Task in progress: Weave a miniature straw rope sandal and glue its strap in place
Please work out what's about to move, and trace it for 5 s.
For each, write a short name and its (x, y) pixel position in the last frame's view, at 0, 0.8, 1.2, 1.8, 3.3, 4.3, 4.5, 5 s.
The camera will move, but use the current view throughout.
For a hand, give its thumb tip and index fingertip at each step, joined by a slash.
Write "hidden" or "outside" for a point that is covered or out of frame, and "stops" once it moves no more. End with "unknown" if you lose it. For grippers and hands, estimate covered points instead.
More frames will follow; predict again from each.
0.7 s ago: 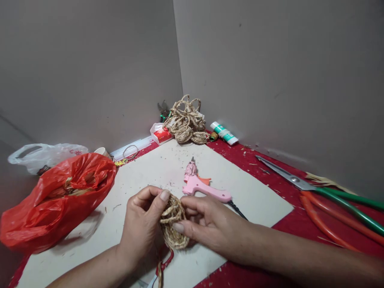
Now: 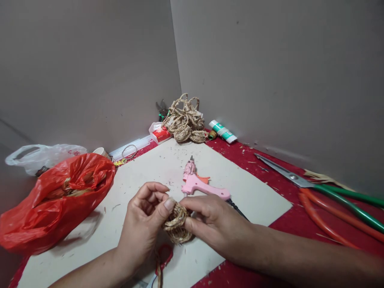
miniature straw rope sandal: (178, 222) (176, 209) (170, 200) (169, 198) (172, 200) (167, 197) stops
left hand: (173, 199)/(167, 193) (162, 187)/(171, 192) (168, 193)/(173, 187) (171, 201)/(179, 195) (177, 199)/(178, 188) (174, 194)/(174, 190) (174, 195)/(177, 191) (179, 199)/(183, 188)
right hand: (184, 220)/(192, 231) (175, 214)/(186, 223) (171, 211)/(174, 211) (180, 200)/(185, 217) (183, 203)/(189, 216) (178, 214)/(190, 227) (178, 213)/(189, 228) (180, 212)/(182, 224)

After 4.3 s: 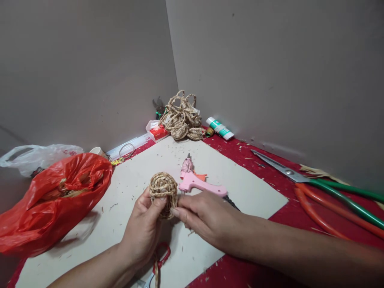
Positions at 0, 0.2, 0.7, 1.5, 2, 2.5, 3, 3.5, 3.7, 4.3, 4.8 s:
miniature straw rope sandal: (164, 195) (165, 197) (165, 197) (170, 203) (172, 205) (178, 221) (182, 232) (184, 229) (187, 230) (185, 227) (142, 169)
left hand: (170, 193)/(170, 189) (170, 194)/(173, 189) (175, 197)/(179, 187) (185, 206)/(192, 225) (194, 221)/(195, 225) (168, 195)/(162, 181) (181, 212)/(174, 202) (182, 214)/(173, 206) (179, 206)/(172, 204) (178, 207)/(170, 201) (140, 172)/(139, 169)
right hand: (174, 212)/(186, 225) (175, 211)/(186, 226) (176, 211)/(179, 222) (181, 201)/(172, 192) (183, 202)/(172, 191) (182, 203)/(172, 201) (181, 211)/(175, 212) (181, 209)/(176, 211) (182, 208)/(176, 211) (181, 208)/(175, 209) (183, 198)/(174, 192)

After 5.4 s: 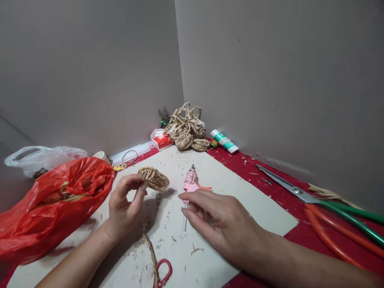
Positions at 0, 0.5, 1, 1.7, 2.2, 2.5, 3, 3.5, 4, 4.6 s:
miniature straw rope sandal: (154, 178) (179, 212) (178, 210) (176, 200) (181, 203) (182, 203) (184, 201) (180, 216) (177, 223) (182, 227)
left hand: (144, 188)/(143, 180) (163, 204)/(162, 194) (162, 207)/(163, 196) (167, 201)/(166, 196) (177, 210)/(169, 207) (179, 215)/(172, 210) (175, 211)/(172, 201) (179, 222)/(182, 191) (166, 225)/(172, 220) (174, 216)/(171, 216)
right hand: (189, 208)/(178, 201) (180, 214)/(185, 219) (176, 210)/(186, 220) (180, 200)/(187, 214) (179, 220)/(189, 212) (184, 220)/(189, 212) (182, 221)/(183, 216) (173, 239)/(175, 226) (173, 238)/(176, 234) (174, 246)/(176, 237)

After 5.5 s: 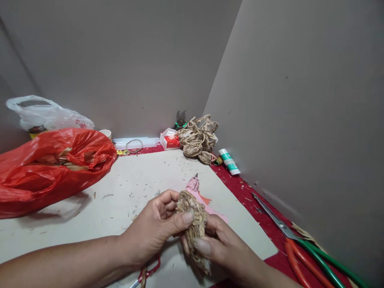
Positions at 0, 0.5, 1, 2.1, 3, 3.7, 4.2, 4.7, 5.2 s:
miniature straw rope sandal: (194, 229) (196, 199) (192, 196) (181, 199) (185, 201) (184, 209) stops
left hand: (195, 215)/(192, 206) (176, 194)/(175, 201) (191, 209)/(190, 195) (180, 195)/(182, 187) (185, 204)/(186, 191) (187, 206)/(187, 201) stops
right hand: (192, 241)/(183, 241) (187, 215)/(191, 215) (188, 207)/(194, 206) (188, 205)/(190, 215) (189, 206)/(195, 222) (198, 205)/(192, 199) (195, 213)/(187, 204) (193, 212)/(190, 216) (190, 211)/(186, 196)

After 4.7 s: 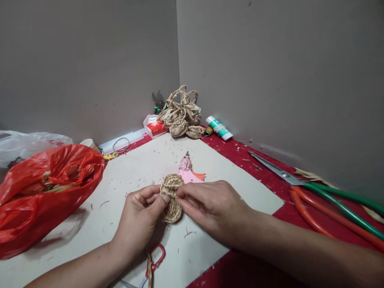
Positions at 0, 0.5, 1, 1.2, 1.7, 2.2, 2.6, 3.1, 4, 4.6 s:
miniature straw rope sandal: (172, 198) (172, 198) (172, 199) (173, 199) (173, 199) (173, 200) (174, 201) (178, 198) (175, 196) (164, 182)
left hand: (172, 195)/(175, 187) (172, 193)/(175, 186) (172, 193)/(176, 187) (172, 194)/(175, 188) (173, 194)/(175, 187) (174, 195)/(176, 189) (175, 196)/(176, 188) (177, 198)/(177, 187) (180, 201)/(183, 197) (168, 190)/(170, 189)
right hand: (180, 199)/(179, 203) (178, 198)/(170, 184) (180, 193)/(172, 188) (181, 192)/(174, 192) (182, 192)/(174, 184) (182, 193)/(173, 184) (182, 192)/(172, 186) (184, 187)/(174, 185) (186, 189)/(175, 185) (180, 190)/(174, 185)

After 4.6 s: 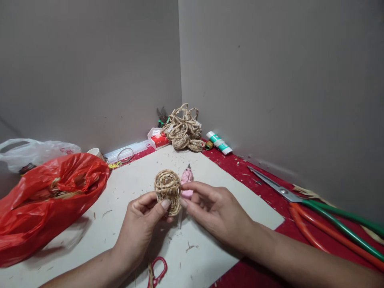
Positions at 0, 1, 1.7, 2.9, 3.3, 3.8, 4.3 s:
miniature straw rope sandal: (169, 192) (169, 198) (176, 199) (174, 210) (173, 210) (159, 189) (153, 181)
left hand: (172, 200)/(174, 200) (169, 199)/(173, 192) (178, 206)/(180, 196) (183, 232)/(181, 200) (186, 232)/(182, 210) (173, 201)/(166, 190) (162, 189)/(154, 186)
right hand: (183, 201)/(178, 196) (183, 202)/(180, 206) (176, 217)/(179, 202) (184, 234)/(188, 225) (185, 235)/(193, 229) (182, 212)/(178, 209) (194, 191)/(200, 186)

